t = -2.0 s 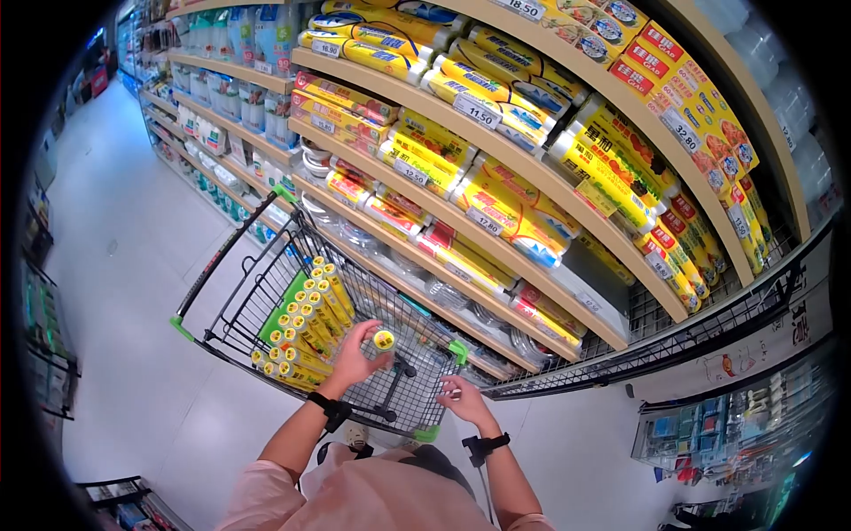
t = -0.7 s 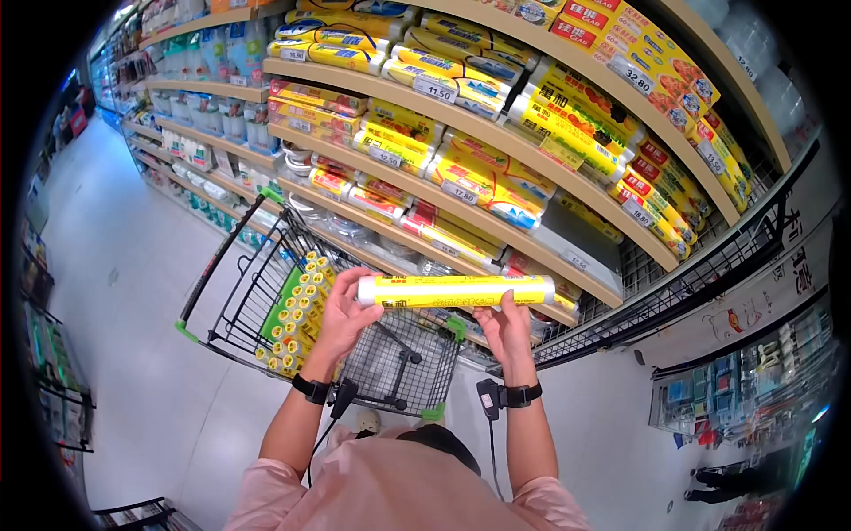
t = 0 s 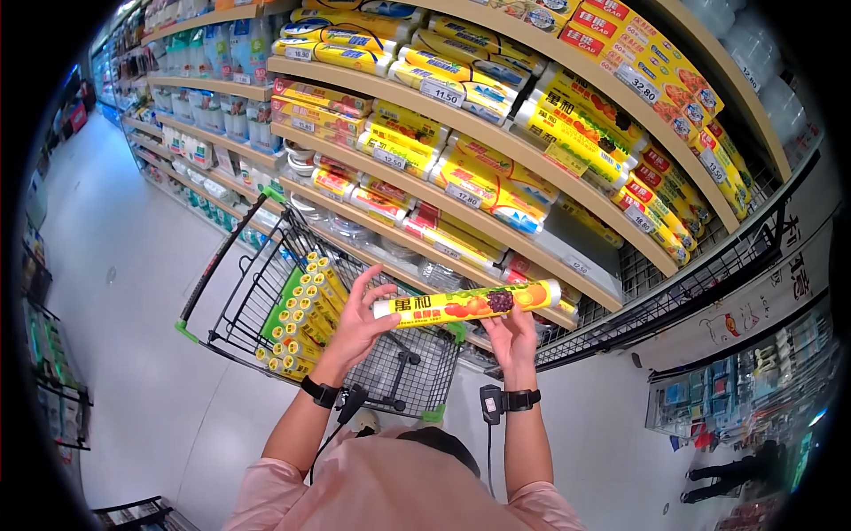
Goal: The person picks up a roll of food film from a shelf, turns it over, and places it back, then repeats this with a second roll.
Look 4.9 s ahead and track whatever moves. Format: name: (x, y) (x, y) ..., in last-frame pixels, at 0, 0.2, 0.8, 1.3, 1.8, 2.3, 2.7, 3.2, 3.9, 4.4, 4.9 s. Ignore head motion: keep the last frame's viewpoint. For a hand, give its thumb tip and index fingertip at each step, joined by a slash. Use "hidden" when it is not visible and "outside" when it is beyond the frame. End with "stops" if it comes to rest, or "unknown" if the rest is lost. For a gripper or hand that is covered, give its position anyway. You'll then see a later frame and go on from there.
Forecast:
yellow food film roll: (467, 304) (464, 307) (470, 311) (483, 312) (486, 322) (536, 321) (573, 290) (582, 263) (586, 244) (589, 230) (589, 230)
left hand: (397, 319)/(385, 274) (399, 312)/(395, 282) (456, 342)/(449, 292) (450, 327)/(440, 283) (419, 308)/(432, 316) (499, 306)/(496, 297) (532, 298)/(529, 289) (493, 306)/(497, 300) (485, 312)/(493, 313) (443, 342)/(449, 344) (352, 358)/(349, 357)
right hand: (518, 305)/(510, 287) (526, 302)/(514, 288) (509, 306)/(493, 300) (534, 315)/(520, 307) (524, 333)/(542, 314) (569, 329)/(559, 323) (612, 296)/(600, 293) (620, 264)/(607, 266) (590, 301)/(586, 293) (546, 327)/(541, 325) (497, 336)/(492, 337)

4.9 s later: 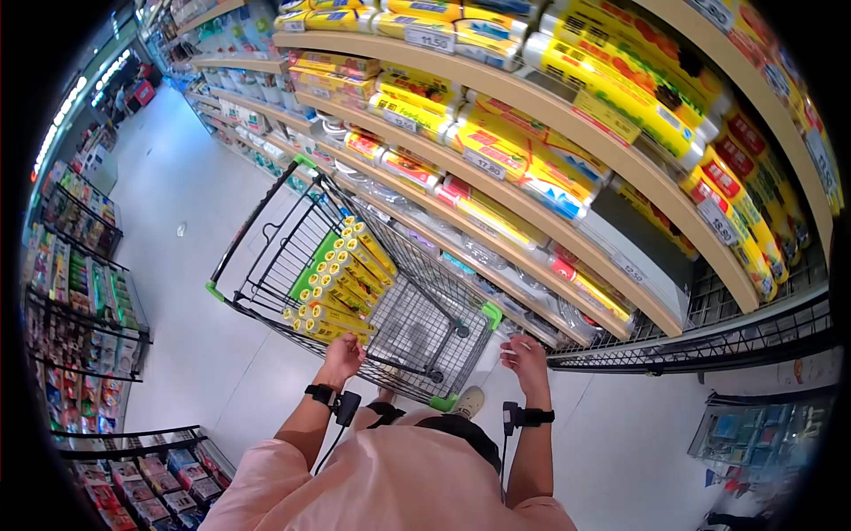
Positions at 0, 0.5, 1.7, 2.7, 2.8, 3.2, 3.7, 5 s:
yellow food film roll: hidden (330, 315) (441, 331) (552, 365) (559, 373) (589, 382) (587, 386) (541, 371)
left hand: (354, 335)/(353, 332) (326, 316)/(320, 304) (436, 344)/(450, 310) (498, 396)/(503, 359) (499, 395)/(503, 359) (490, 369)/(492, 337) (503, 380)/(504, 328) (453, 355)/(456, 312)
right hand: (514, 340)/(510, 339) (448, 344)/(447, 344) (416, 352)/(429, 335) (531, 408)/(555, 376) (547, 414)/(571, 382) (621, 408)/(613, 388) (640, 414)/(628, 391) (601, 403)/(593, 379)

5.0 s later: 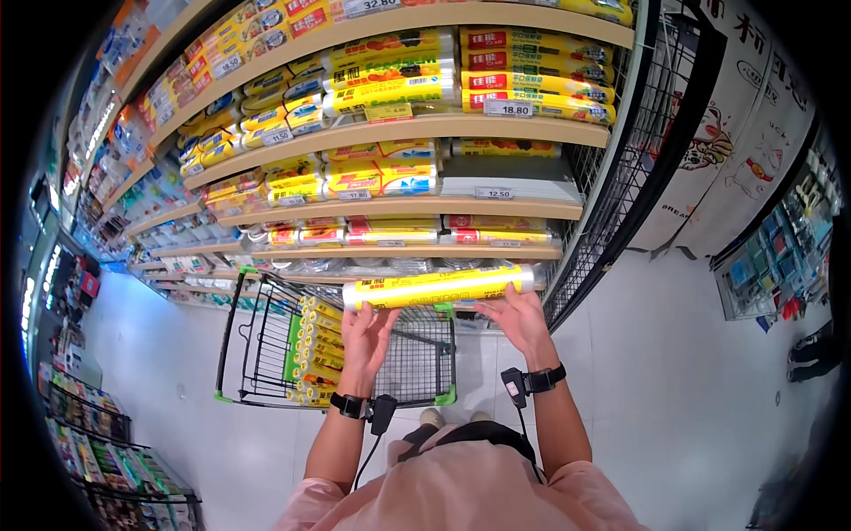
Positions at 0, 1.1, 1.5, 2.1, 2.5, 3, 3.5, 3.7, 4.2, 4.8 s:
yellow food film roll: (443, 287) (402, 282) (405, 274) (466, 222) (504, 172) (508, 170) (507, 164) (492, 157) stops
left hand: (366, 303)/(360, 281) (368, 307)/(352, 268) (367, 295)/(359, 264) (382, 285)/(369, 254) (370, 294)/(361, 276) (350, 296)/(344, 282) (317, 311)/(313, 299) (304, 324)/(306, 318) (310, 379)/(300, 376) (324, 392)/(316, 385)
right hand: (510, 282)/(495, 273) (473, 269)/(460, 270) (475, 264)/(465, 259) (481, 226)/(479, 224) (511, 167)/(509, 178) (516, 162)/(517, 171) (526, 177)/(520, 177) (512, 177)/(515, 170) (442, 283)/(442, 280) (445, 322)/(442, 320)

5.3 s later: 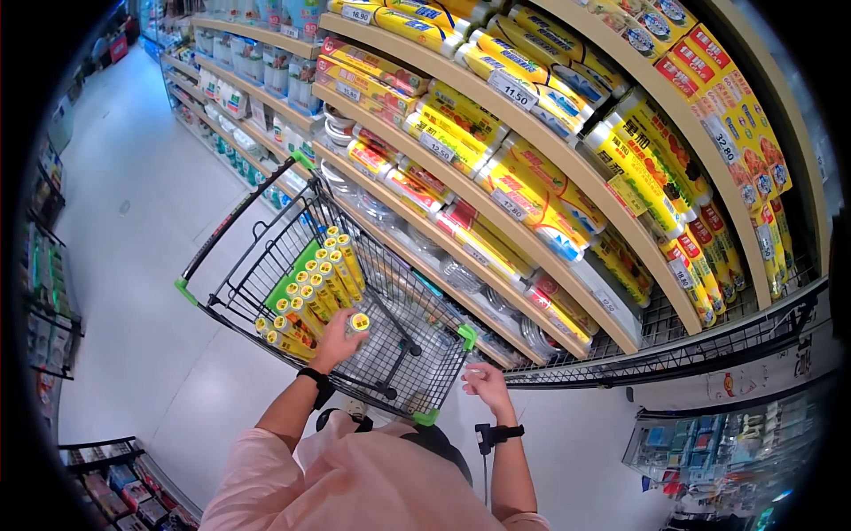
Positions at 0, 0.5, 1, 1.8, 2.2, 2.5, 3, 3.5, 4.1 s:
yellow food film roll: (354, 328) (463, 337) (501, 327) (486, 314) (485, 318) (487, 321) (496, 332) (509, 340) (542, 348)
left hand: (364, 333)/(356, 312) (475, 359)/(475, 322) (427, 313)/(429, 296) (422, 315)/(418, 285) (421, 328)/(414, 284) (421, 329)/(415, 280) (457, 364)/(460, 309) (491, 379)/(499, 324) (466, 350)/(469, 317)
right hand: (466, 375)/(466, 368) (431, 349)/(440, 333) (511, 334)/(503, 324) (551, 339)/(546, 321) (550, 340)/(544, 323) (561, 346)/(547, 323) (561, 346)/(543, 327) (553, 342)/(546, 327) (589, 372)/(605, 353)

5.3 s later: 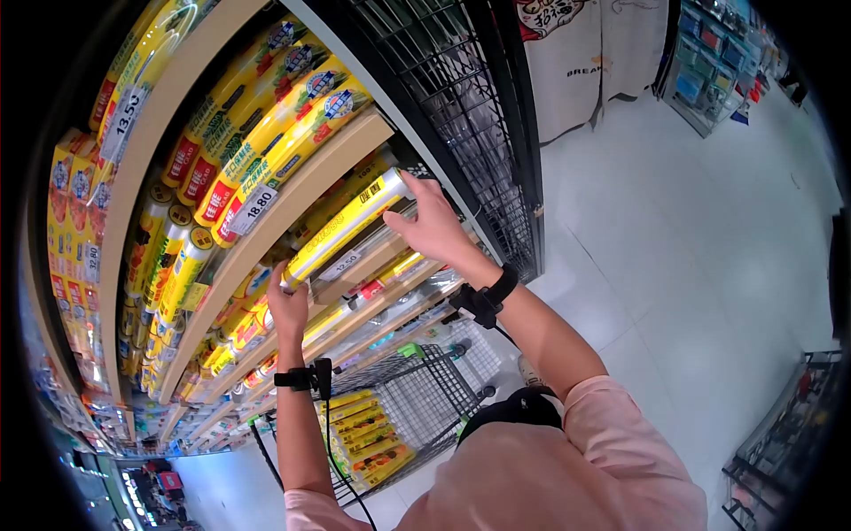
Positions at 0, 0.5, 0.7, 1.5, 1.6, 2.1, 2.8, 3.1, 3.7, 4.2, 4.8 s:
yellow food film roll: (344, 227) (351, 219) (356, 209) (348, 213) stops
yellow food film roll: hidden hidden hidden hidden hidden hidden hidden (331, 418) (311, 421) (284, 439) (279, 448)
left hand: (304, 285)/(286, 265) (320, 258)/(298, 245) (321, 249)/(296, 237) (311, 350)/(305, 347) (334, 384)/(332, 385) (353, 458)/(353, 457) (324, 435)/(318, 431) (329, 421)/(321, 420) (316, 419)/(302, 412) (273, 454)/(254, 443) (284, 464)/(261, 449)
right hand: (388, 216)/(410, 172) (387, 218)/(396, 182) (390, 232)/(386, 211) (426, 308)/(425, 303) (433, 319)/(432, 315) (416, 387)/(419, 383) (405, 433)/(409, 429) (417, 439)/(422, 435) (382, 440)/(388, 432) (305, 443)/(299, 426) (287, 450)/(280, 437)

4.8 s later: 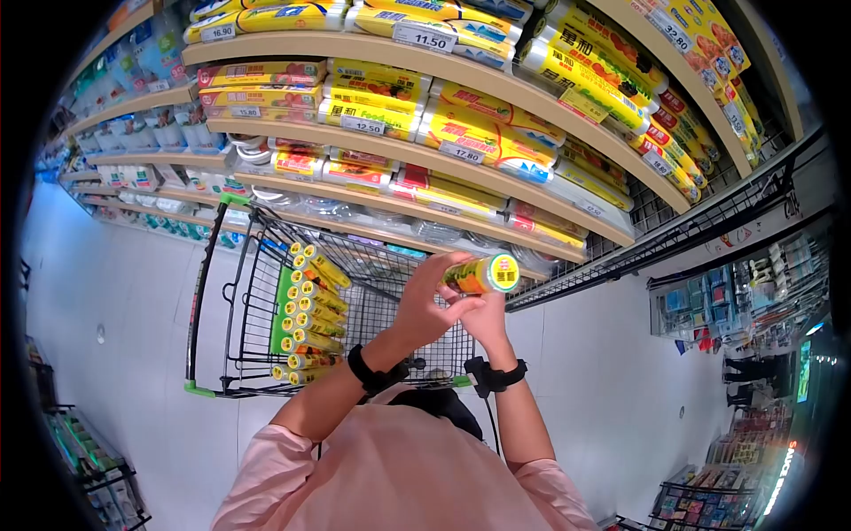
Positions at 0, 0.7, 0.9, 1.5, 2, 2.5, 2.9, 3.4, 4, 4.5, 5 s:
yellow food film roll: (479, 276) (501, 272) (502, 275) (509, 275) (497, 280) (474, 279) (475, 286) (458, 271) (541, 275) (619, 241) (618, 198)
left hand: (475, 301)/(463, 258) (421, 285)/(419, 249) (422, 286)/(417, 247) (423, 278)/(419, 247) (418, 297)/(408, 249) (428, 311)/(418, 253) (440, 325)/(439, 268) (416, 279)/(394, 231) (482, 269)/(468, 250) (584, 226)/(573, 207) (587, 185)/(573, 161)
right hand: (446, 284)/(458, 264) (557, 276)/(537, 264) (557, 279)/(549, 264) (564, 288)/(557, 266) (565, 287)/(548, 273) (542, 284)/(528, 275) (528, 282)/(515, 275) (525, 294)/(524, 277) (592, 292)/(593, 280) (645, 265)/(650, 252) (642, 225)/(648, 213)

